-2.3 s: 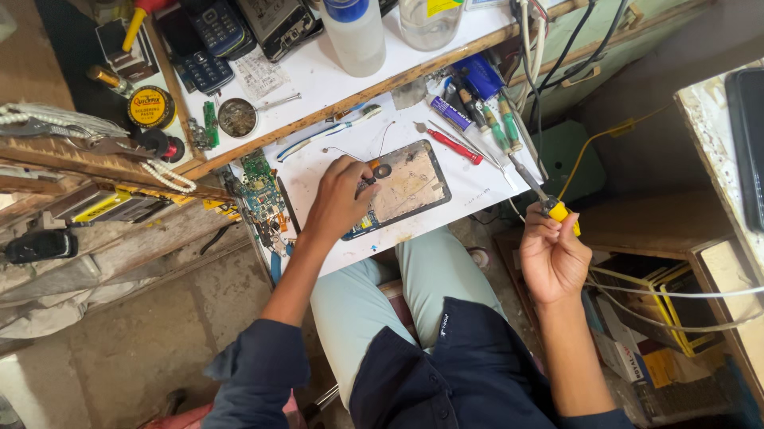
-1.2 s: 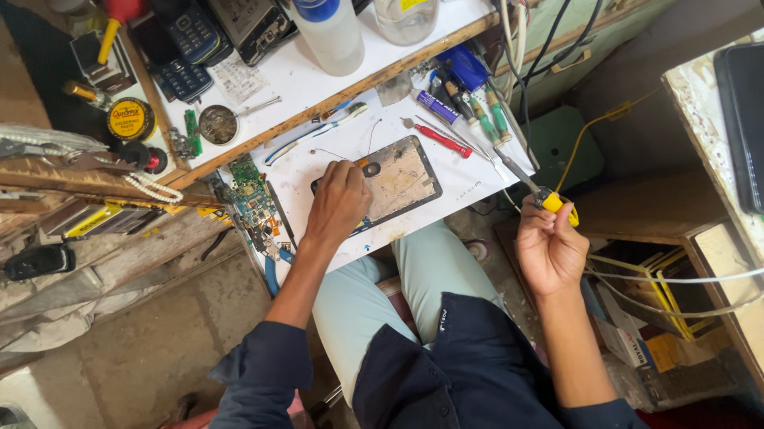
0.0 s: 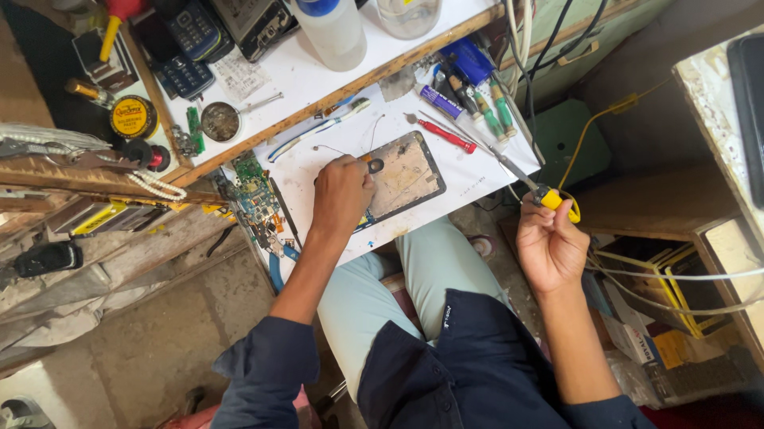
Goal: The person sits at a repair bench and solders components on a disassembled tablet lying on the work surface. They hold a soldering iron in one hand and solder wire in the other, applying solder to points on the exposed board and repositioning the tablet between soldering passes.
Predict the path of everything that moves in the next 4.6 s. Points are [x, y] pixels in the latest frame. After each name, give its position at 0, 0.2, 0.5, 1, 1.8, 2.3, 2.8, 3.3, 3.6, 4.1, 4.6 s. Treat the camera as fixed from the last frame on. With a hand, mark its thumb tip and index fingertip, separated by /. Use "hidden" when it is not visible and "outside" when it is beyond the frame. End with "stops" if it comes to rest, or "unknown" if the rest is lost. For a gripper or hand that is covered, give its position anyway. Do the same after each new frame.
left hand: [363, 180]/[362, 179] [362, 180]/[361, 179] [360, 176]/[360, 170] [368, 179]/[364, 173] [371, 176]/[361, 174] [360, 167]/[362, 162] [364, 173]/[360, 170] [366, 177]/[360, 166] stops

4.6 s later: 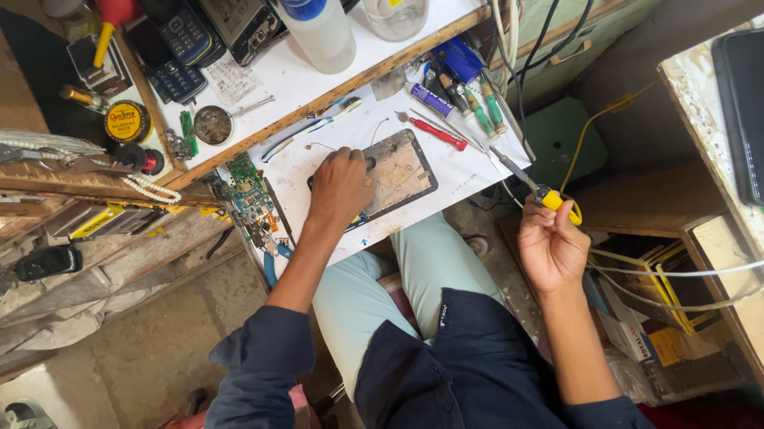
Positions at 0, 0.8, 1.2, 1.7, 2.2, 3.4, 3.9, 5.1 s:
yellow soldering iron: [549, 198] [545, 199] [545, 200] [549, 202] [551, 202] [542, 202] [540, 203] [524, 197]
left hand: [363, 177]/[360, 166] [361, 178]/[356, 168] [357, 176]/[349, 164] [353, 180]/[349, 166] [356, 183]/[344, 166] [351, 183]/[353, 168] [346, 184]/[345, 168] [341, 173]/[346, 171]
right hand: [575, 201]/[560, 196] [569, 201]/[555, 196] [568, 203]/[556, 197] [571, 204]/[559, 198] [574, 206]/[562, 200] [564, 206]/[553, 199] [561, 206]/[552, 200] [544, 199]/[528, 194]

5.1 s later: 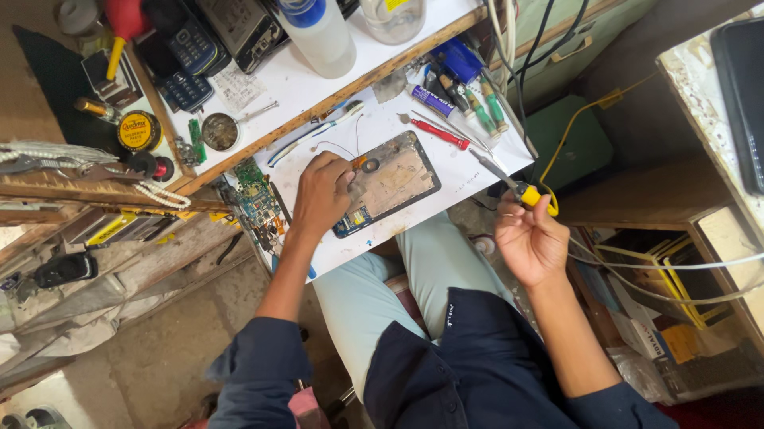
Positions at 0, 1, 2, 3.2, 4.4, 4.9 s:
yellow soldering iron: [529, 195] [512, 202] [512, 202] [519, 201] [522, 194] [532, 178]
left hand: [346, 176]/[351, 174] [338, 186]/[349, 167] [334, 178]/[345, 165] [333, 159]/[334, 154] [199, 354]/[200, 344] [311, 248]/[306, 240]
right hand: [550, 196]/[534, 192] [531, 203]/[518, 196] [533, 203]/[521, 198] [539, 202]/[527, 196] [545, 193]/[531, 189] [553, 177]/[531, 172]

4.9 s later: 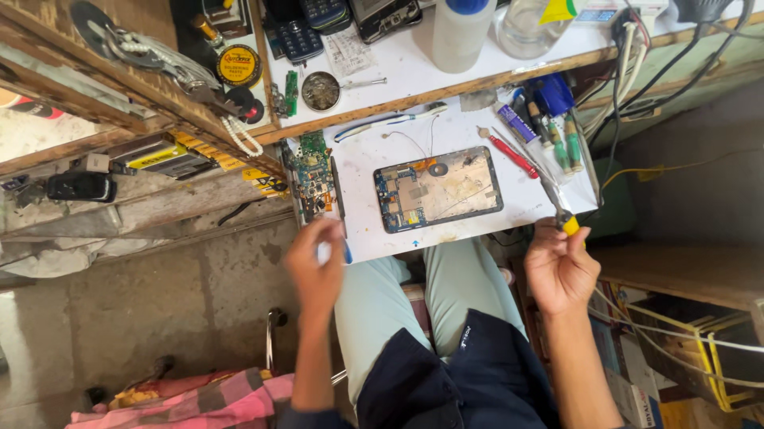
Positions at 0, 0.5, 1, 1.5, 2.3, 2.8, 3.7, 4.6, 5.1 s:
yellow soldering iron: [568, 224] [559, 224] [551, 225] [548, 228] [553, 229] [547, 229] [533, 226] [505, 209] [523, 214]
disassembled tablet: [438, 189] [438, 189] [438, 189] [438, 189] [438, 189] [438, 189] [438, 189] [432, 197] [408, 198]
left hand: [336, 234]/[333, 225] [420, 188]/[404, 182] [411, 185]/[406, 183] [409, 179]/[406, 173] [406, 184]/[406, 181] [420, 175]/[413, 158] [399, 188]/[399, 163] [383, 177]/[383, 176] [357, 200]/[356, 204]
right hand: [590, 229]/[569, 218] [579, 228]/[559, 215] [572, 228]/[552, 219] [569, 231]/[553, 220] [574, 233]/[558, 225] [565, 232]/[551, 225] [554, 229]/[542, 215] [525, 210]/[516, 203] [544, 217]/[531, 211]

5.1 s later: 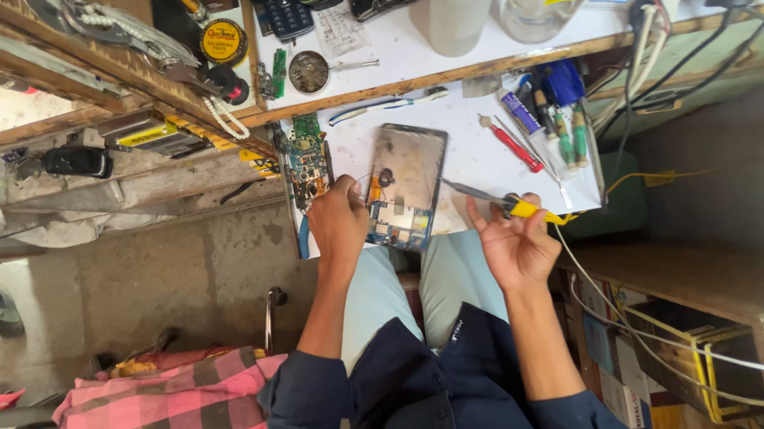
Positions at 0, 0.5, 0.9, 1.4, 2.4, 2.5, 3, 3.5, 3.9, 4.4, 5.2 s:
yellow soldering iron: [523, 209] [585, 233] [586, 231] [607, 255] [537, 262] [534, 262] [529, 261] [529, 259] [525, 254] [524, 252] [541, 251]
disassembled tablet: [403, 187] [433, 174] stops
left hand: [355, 186]/[354, 190] [406, 191]/[404, 187] [423, 196]/[419, 190] [428, 180]/[426, 173] [427, 171]/[430, 169] [423, 171]/[430, 168] [433, 171]/[434, 169] [436, 170]/[435, 170] stops
right hand: [544, 213]/[532, 206] [605, 236]/[584, 227] [610, 240]/[599, 226] [635, 260]/[619, 244] [522, 266]/[530, 250] [518, 267]/[525, 250] [515, 266]/[518, 249] [515, 263]/[519, 245] [510, 258]/[514, 239] [509, 256]/[512, 235] [526, 250]/[536, 233]

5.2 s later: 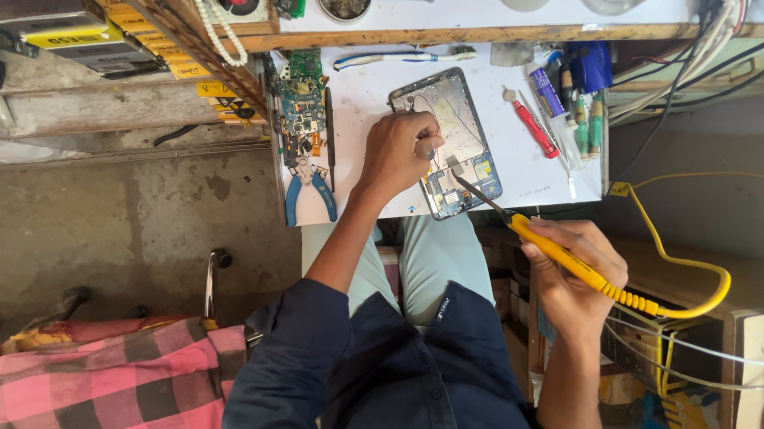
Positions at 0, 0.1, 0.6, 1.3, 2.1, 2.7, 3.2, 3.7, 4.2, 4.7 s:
yellow soldering iron: [540, 238] [539, 239] [547, 243] [561, 247] [542, 248] [520, 245] [520, 245] [520, 244] [521, 242] [532, 238]
left hand: [435, 141]/[430, 142] [436, 140]/[430, 140] [431, 135]/[423, 110] [422, 164]/[422, 167] [418, 166]/[417, 164] [412, 169]/[422, 162] [414, 167]/[423, 163] stops
right hand: [524, 236]/[537, 221] [523, 239]/[538, 222] [532, 242]/[547, 227] [546, 245]/[561, 236] [527, 247]/[541, 232] [504, 249]/[512, 231] [504, 249]/[513, 230] [504, 245]/[514, 227] [504, 242]/[515, 224] [521, 238]/[528, 222]

